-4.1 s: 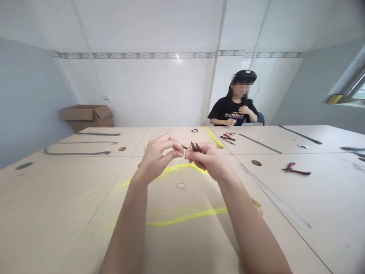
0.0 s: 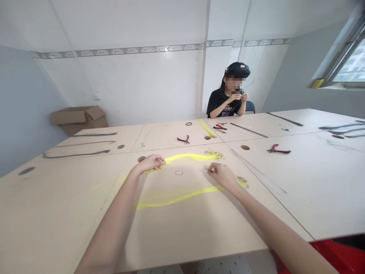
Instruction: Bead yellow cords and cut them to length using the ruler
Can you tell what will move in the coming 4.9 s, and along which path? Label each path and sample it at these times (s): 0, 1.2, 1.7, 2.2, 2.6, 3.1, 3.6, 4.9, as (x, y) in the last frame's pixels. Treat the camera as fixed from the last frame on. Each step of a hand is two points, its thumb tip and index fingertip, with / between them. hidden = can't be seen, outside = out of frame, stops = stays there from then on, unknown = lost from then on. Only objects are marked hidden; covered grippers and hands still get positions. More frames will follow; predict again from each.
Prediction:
small metal thread snips: (213, 170) (181, 155) stops
left hand: (165, 163)/(162, 162) (169, 163)/(167, 162) (169, 162)/(167, 161) (166, 162)/(164, 161) (169, 163)/(166, 162) (170, 163)/(168, 162) (172, 164)/(170, 162) (174, 159)/(173, 159)
right hand: (210, 172)/(210, 172) (178, 159)/(179, 157) (179, 159)/(180, 157) (179, 159)/(181, 159) (179, 159)/(181, 159) (179, 159)/(181, 159) (179, 159)/(181, 159) (179, 157)/(181, 156)

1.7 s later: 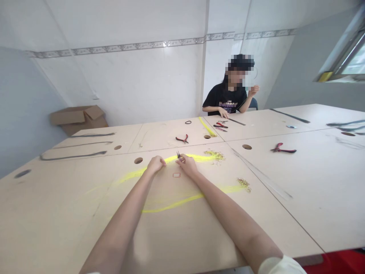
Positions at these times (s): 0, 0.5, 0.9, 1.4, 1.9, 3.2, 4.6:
small metal thread snips: (180, 157) (179, 158) (179, 158) (179, 157) (179, 157) (181, 157) (183, 149)
single yellow cord: hidden hidden hidden hidden (168, 162) (170, 161) (174, 152)
left hand: (167, 163)/(164, 162) (164, 164)/(162, 162) (166, 165)/(164, 163) (167, 164)/(165, 163) (169, 165)/(167, 163) (171, 160)/(171, 160) (174, 151)/(174, 153)
right hand: (177, 161)/(178, 158) (177, 161)/(179, 160) (177, 161)/(179, 160) (177, 161)/(179, 160) (176, 161)/(179, 160) (177, 159)/(179, 157) (177, 151)/(177, 153)

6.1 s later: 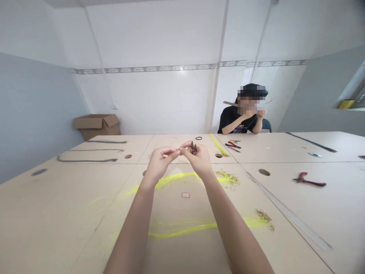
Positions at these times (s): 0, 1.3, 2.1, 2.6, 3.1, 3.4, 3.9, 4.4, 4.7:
small metal thread snips: (194, 148) (204, 155) (203, 155) (200, 160) (264, 170) (266, 164) (270, 151) (238, 162) (241, 162)
clear plastic ruler: (287, 209) (287, 209) (287, 209) (287, 209) (287, 209) (281, 192) (270, 159) (229, 162) (233, 162)
single yellow cord: (180, 151) (186, 161) (182, 157) (184, 160) (187, 157) (185, 158) (179, 160) (182, 168) (184, 174)
left hand: (182, 151)/(181, 156) (186, 158)/(185, 167) (180, 152)/(179, 162) (184, 154)/(180, 165) (187, 154)/(184, 163) (186, 154)/(183, 163) (180, 157)/(177, 161) (182, 165)/(177, 173) (184, 171)/(179, 177)
right hand: (181, 149)/(181, 151) (186, 159)/(188, 163) (187, 154)/(189, 158) (183, 159)/(186, 165) (255, 166)/(261, 173) unknown

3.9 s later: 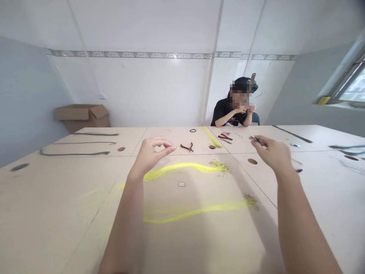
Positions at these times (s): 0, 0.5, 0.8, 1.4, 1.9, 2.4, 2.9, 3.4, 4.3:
small metal thread snips: (259, 142) (232, 150) (236, 150) stops
clear plastic ruler: (259, 148) (220, 147) (223, 146) stops
single yellow cord: (176, 150) (180, 157) (182, 163) stops
left hand: (177, 148)/(174, 152) (179, 155)/(175, 162) (182, 161)/(177, 166) (183, 161)/(178, 165) (184, 161)/(179, 165) (186, 159)/(180, 164) (183, 161)/(177, 165) stops
right hand: (250, 143)/(251, 144) (211, 155)/(229, 152) (215, 155)/(234, 152) (215, 153)/(233, 152) (216, 151)/(231, 152) (216, 152)/(232, 152) (215, 152)/(232, 153) (213, 154)/(232, 152) (216, 152)/(232, 152)

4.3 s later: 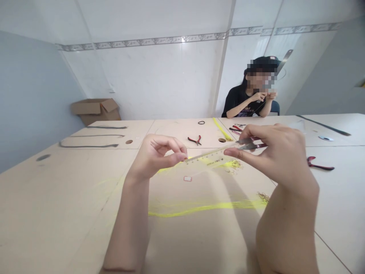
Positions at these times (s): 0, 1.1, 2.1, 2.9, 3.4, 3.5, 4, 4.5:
small metal thread snips: (251, 145) (251, 146) (252, 146) (252, 146) (252, 146) (253, 146) (253, 146) (266, 137)
clear plastic ruler: (244, 145) (244, 146) (244, 146) (245, 147) (245, 147) (245, 147) (245, 146) (250, 134)
right hand: (225, 147)/(245, 147) (225, 149)/(246, 148) (226, 148)/(247, 149) (227, 147)/(247, 148) (227, 149)/(248, 148) (226, 148)/(248, 148) (225, 151)/(249, 148) (240, 131)/(254, 140)

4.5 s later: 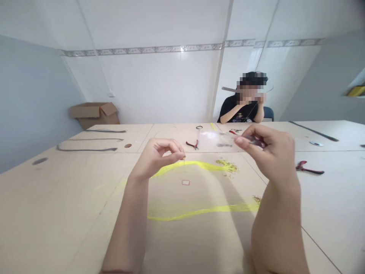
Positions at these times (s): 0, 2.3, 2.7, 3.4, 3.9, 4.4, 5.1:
small metal thread snips: (257, 142) (289, 186) (199, 150) (192, 155) stops
clear plastic ruler: (242, 140) (303, 210) (298, 216) stops
single yellow cord: (184, 158) (187, 153) (181, 150) (184, 151) stops
left hand: (185, 155)/(181, 162) (188, 150)/(184, 157) (181, 144)/(178, 156) (187, 145)/(184, 156) stops
right hand: (233, 137)/(247, 146) (273, 173)/(286, 182) (200, 155)/(191, 146) (196, 157)/(187, 147) stops

